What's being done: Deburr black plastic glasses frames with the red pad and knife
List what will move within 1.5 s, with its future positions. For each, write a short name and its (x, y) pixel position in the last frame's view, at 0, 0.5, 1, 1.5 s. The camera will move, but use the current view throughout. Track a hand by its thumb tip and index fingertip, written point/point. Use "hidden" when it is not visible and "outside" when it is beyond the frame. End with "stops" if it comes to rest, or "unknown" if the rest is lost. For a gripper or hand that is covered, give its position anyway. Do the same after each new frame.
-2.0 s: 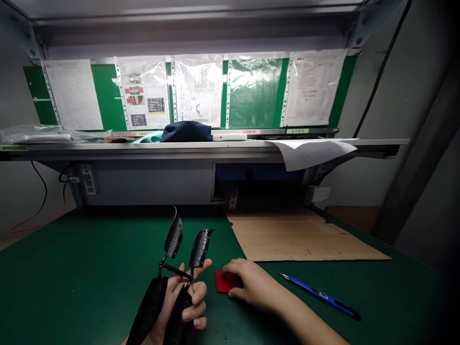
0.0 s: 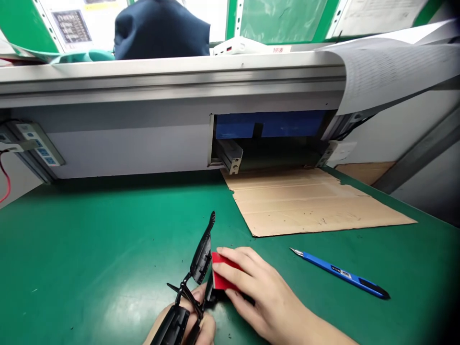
red square pad: (225, 271) (246, 260) (249, 329) (240, 314)
black plastic glasses frame parts: (191, 295) (189, 326) outside outside
left hand: (199, 290)/(208, 313) (201, 293)/(210, 338) (194, 294)/(208, 298) (195, 295)/(207, 311)
right hand: (233, 294)/(211, 279) (245, 268)/(231, 246) (255, 331)/(219, 327) (251, 322)/(219, 298)

